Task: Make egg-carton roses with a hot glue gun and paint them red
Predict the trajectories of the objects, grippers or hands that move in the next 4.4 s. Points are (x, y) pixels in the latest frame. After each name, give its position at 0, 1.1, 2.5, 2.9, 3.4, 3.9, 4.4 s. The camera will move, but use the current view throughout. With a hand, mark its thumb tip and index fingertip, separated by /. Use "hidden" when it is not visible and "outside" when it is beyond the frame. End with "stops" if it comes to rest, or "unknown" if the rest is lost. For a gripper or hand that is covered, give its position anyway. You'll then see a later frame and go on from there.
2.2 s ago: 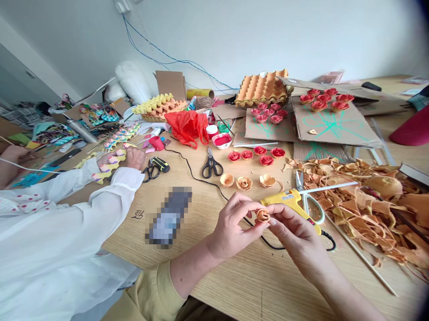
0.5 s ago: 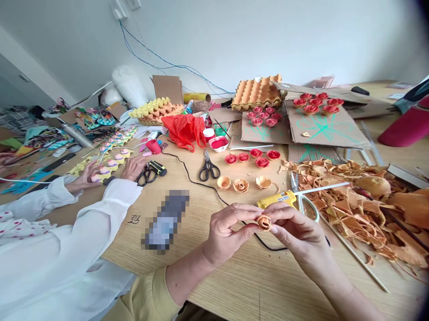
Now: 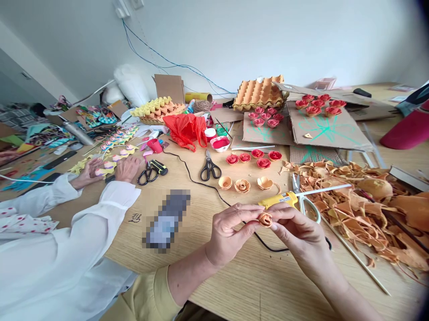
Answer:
small orange egg-carton rosebud: (265, 218) (253, 210) (237, 196) (240, 203) (246, 208) stops
yellow hot glue gun: (287, 200) (287, 200) (299, 190) (313, 186) (314, 189) (319, 195) (343, 194)
left hand: (265, 225)/(266, 219) (260, 215)/(257, 208) (240, 200)/(238, 196) (243, 208)/(242, 204) (248, 214)/(249, 208) (252, 218)/(250, 204) (243, 194)/(246, 192)
right hand: (271, 223)/(268, 220) (305, 202)/(301, 196) (301, 202)/(299, 202) (317, 201)/(302, 200) (319, 208)/(297, 210) (322, 214)/(303, 215) (336, 208)/(308, 207)

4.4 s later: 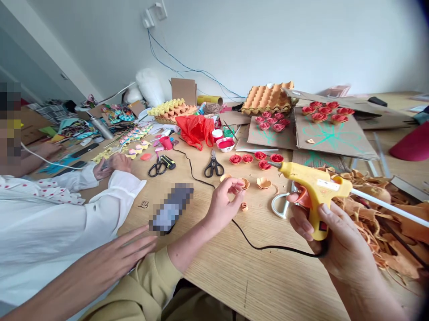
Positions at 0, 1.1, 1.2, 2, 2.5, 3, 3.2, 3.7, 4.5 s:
yellow hot glue gun: (318, 186) (317, 187) (316, 187) (337, 183) (336, 183) (342, 180) (325, 183) (331, 182) (293, 196)
large orange egg-carton petal cup: (263, 185) (263, 185) (263, 185) (263, 185) (263, 185) (263, 185) (263, 185) (265, 183) (226, 205)
medium orange egg-carton petal cup: (263, 182) (263, 182) (263, 182) (263, 182) (263, 182) (263, 182) (263, 182) (265, 182) (226, 203)
left hand: (241, 189)/(243, 187) (253, 191)/(255, 187) (253, 193)/(255, 188) (234, 181)/(237, 177) (247, 182)/(251, 178) (222, 169)/(227, 169) (225, 176)/(229, 174) (265, 189)/(271, 180) (230, 210)/(234, 201)
right hand: (318, 202)/(295, 202) (321, 206)/(294, 203) (321, 207)/(295, 205) (339, 199)/(318, 196) (347, 196)/(316, 191) (346, 190)/(323, 186) (333, 197)/(302, 193) (341, 194)/(310, 192) (302, 209)/(272, 207)

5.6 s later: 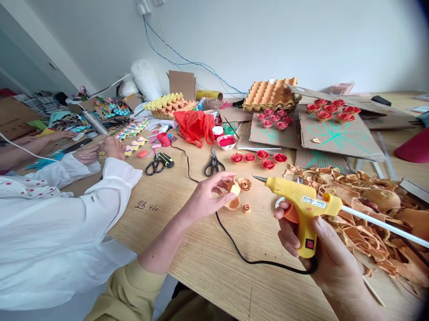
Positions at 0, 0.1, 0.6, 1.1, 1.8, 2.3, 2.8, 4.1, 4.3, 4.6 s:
small orange egg-carton rosebud: (247, 209) (247, 209) hidden hidden (258, 201) stops
yellow hot glue gun: (306, 202) (306, 202) (308, 201) (308, 200) (316, 201) (315, 201) (314, 199) (308, 199) stops
large orange egg-carton petal cup: (233, 203) (233, 203) (240, 209) (248, 225) (248, 226) (249, 226) (244, 210) stops
medium orange egg-carton petal cup: (233, 188) (234, 186) (239, 207) (248, 222) (248, 223) (249, 223) (231, 202) (232, 204) (234, 201) (249, 213)
left hand: (235, 195)/(236, 179) (236, 190)/(238, 176) (242, 217)/(249, 201) (254, 224)/(253, 212) (259, 205)/(256, 203) (256, 239)/(258, 221) (233, 212)/(236, 194) (233, 213)/(236, 199) (236, 211)/(241, 193) (251, 224)/(257, 206)
right hand: (313, 217)/(284, 211) (313, 216)/(284, 211) (311, 215)/(286, 205) (310, 214)/(285, 206) (319, 214)/(293, 204) (317, 213)/(292, 203) (317, 212)/(291, 202) (310, 212)/(287, 203) stops

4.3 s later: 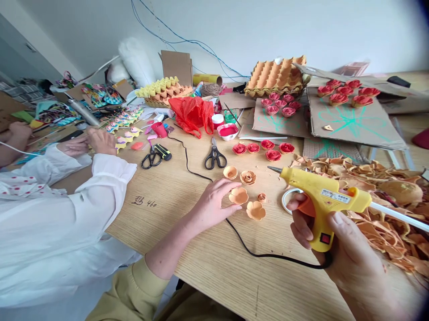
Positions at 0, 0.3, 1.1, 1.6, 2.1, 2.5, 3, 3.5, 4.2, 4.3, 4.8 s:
yellow hot glue gun: (326, 196) (325, 197) (327, 201) (306, 205) (305, 204) (304, 203) (312, 200) (312, 203) (300, 205) (300, 205) (296, 206)
large orange egg-carton petal cup: (255, 210) (255, 210) (264, 215) (272, 221) (273, 221) (273, 220) (265, 220) (260, 223) (259, 220) stops
medium orange egg-carton petal cup: (238, 195) (254, 209) (262, 211) (270, 219) (272, 220) (272, 219) (264, 216) (259, 219) (258, 217) (258, 217) (261, 213)
left hand: (240, 206)/(245, 187) (257, 220)/(263, 201) (263, 227)/(270, 202) (272, 237)/(281, 209) (281, 240)/(280, 212) (282, 237)/(279, 212) (274, 228)/(274, 209) (264, 221)/(267, 217) (260, 215)/(270, 211) (259, 216)/(269, 212) (265, 227)/(272, 198)
right hand: (328, 211)/(300, 200) (329, 213)/(300, 201) (297, 214)/(293, 207) (280, 213)/(283, 209) (281, 211)/(288, 216) (280, 213)/(287, 218) (285, 208)/(288, 207) (283, 210)/(285, 208) (276, 214)/(274, 211) (276, 215)/(273, 213) (266, 223)/(271, 229)

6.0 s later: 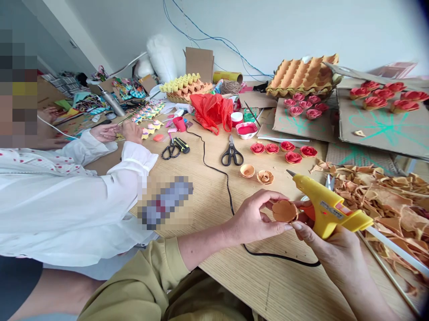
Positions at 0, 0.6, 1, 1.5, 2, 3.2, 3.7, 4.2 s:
yellow hot glue gun: (328, 208) (329, 206) (325, 206) (338, 205) (336, 205) (334, 220) (339, 221) hidden
large orange egg-carton petal cup: (286, 212) (293, 211) (292, 211) (271, 213) (272, 213) (271, 209) stops
medium orange egg-carton petal cup: (284, 210) (281, 208) (280, 213) (270, 209) (272, 210) (265, 185) (262, 186) (259, 182)
left hand: (298, 230)/(289, 203) (291, 224)/(288, 200) (290, 223)/(287, 208) (277, 223)/(276, 208) (279, 228)/(280, 205) (265, 191)/(268, 177) (260, 187)/(265, 179) (257, 183)/(263, 176)
right hand: (291, 221)/(296, 214) (294, 218)/(299, 212) (293, 217)/(297, 208) (305, 212)/(306, 205) (310, 211)/(303, 212) (330, 235)/(307, 226) (336, 234)/(309, 224) unknown

